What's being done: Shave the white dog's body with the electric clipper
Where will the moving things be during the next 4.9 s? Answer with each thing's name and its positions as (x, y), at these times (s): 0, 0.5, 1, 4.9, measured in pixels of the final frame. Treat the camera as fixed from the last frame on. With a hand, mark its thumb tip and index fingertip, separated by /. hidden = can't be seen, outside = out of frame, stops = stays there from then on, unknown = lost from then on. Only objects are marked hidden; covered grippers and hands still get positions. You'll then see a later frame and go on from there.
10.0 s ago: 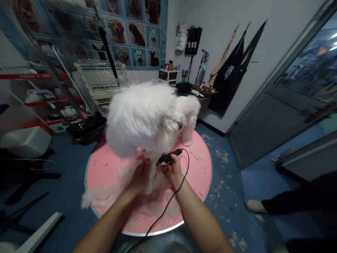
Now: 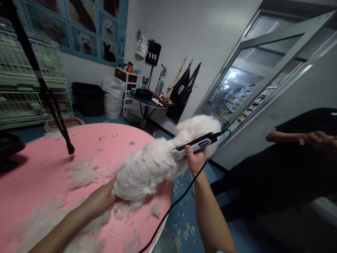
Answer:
corded electric clipper: (195, 145) (195, 156) (193, 150) (172, 183)
right hand: (187, 144)/(193, 141) (186, 158)/(187, 156) (186, 147)/(187, 146) (165, 180)/(169, 176)

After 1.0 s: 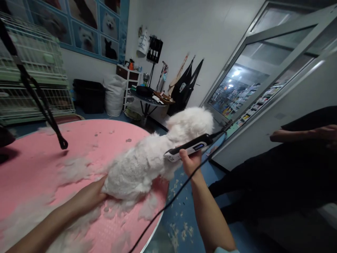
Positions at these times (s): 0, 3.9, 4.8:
corded electric clipper: (190, 148) (166, 181) (172, 184)
fluffy white dog: (153, 159) (158, 155) (163, 155)
left hand: (109, 191)/(116, 174) (161, 157)/(157, 135) (163, 150)/(158, 141)
right hand: (182, 143)/(184, 143) (158, 178)/(164, 174) (157, 180)/(162, 174)

